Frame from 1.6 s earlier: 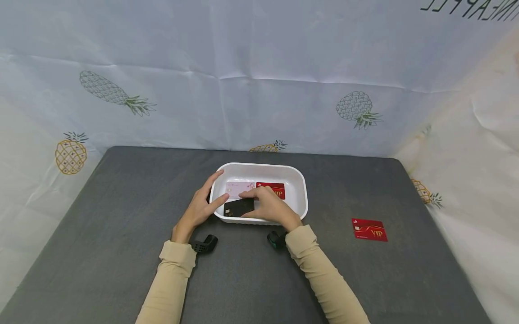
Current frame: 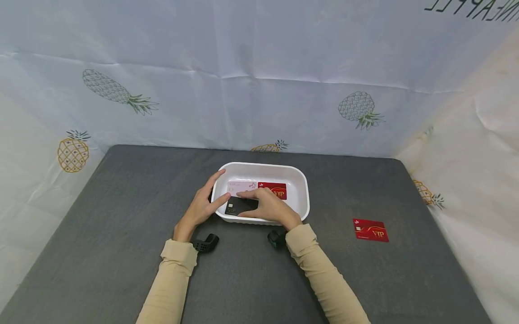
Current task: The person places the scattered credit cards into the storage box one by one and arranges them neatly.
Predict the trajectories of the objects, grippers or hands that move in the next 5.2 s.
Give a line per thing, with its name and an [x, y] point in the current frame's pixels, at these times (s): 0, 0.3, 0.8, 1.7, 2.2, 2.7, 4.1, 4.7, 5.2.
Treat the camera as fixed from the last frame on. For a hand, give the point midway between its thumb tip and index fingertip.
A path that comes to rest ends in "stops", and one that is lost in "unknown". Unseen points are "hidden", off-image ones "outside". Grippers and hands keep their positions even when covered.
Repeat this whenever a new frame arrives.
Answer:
right hand: [236, 208] [234, 209] [234, 206] [250, 201] [267, 200] [291, 199] [360, 223] [375, 232] [374, 234]

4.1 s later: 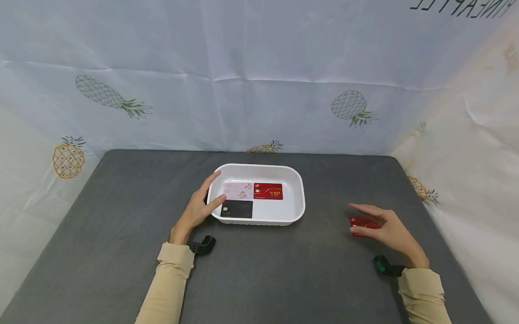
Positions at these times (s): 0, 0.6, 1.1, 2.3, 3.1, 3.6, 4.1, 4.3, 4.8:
red VIP credit card: [367, 226] [367, 226] [368, 227] [365, 225] [351, 212] [335, 202] [310, 197] [301, 196] [278, 198]
right hand: [355, 221] [370, 229] [369, 231] [368, 228] [353, 215] [337, 204] [311, 198] [300, 198] [276, 200]

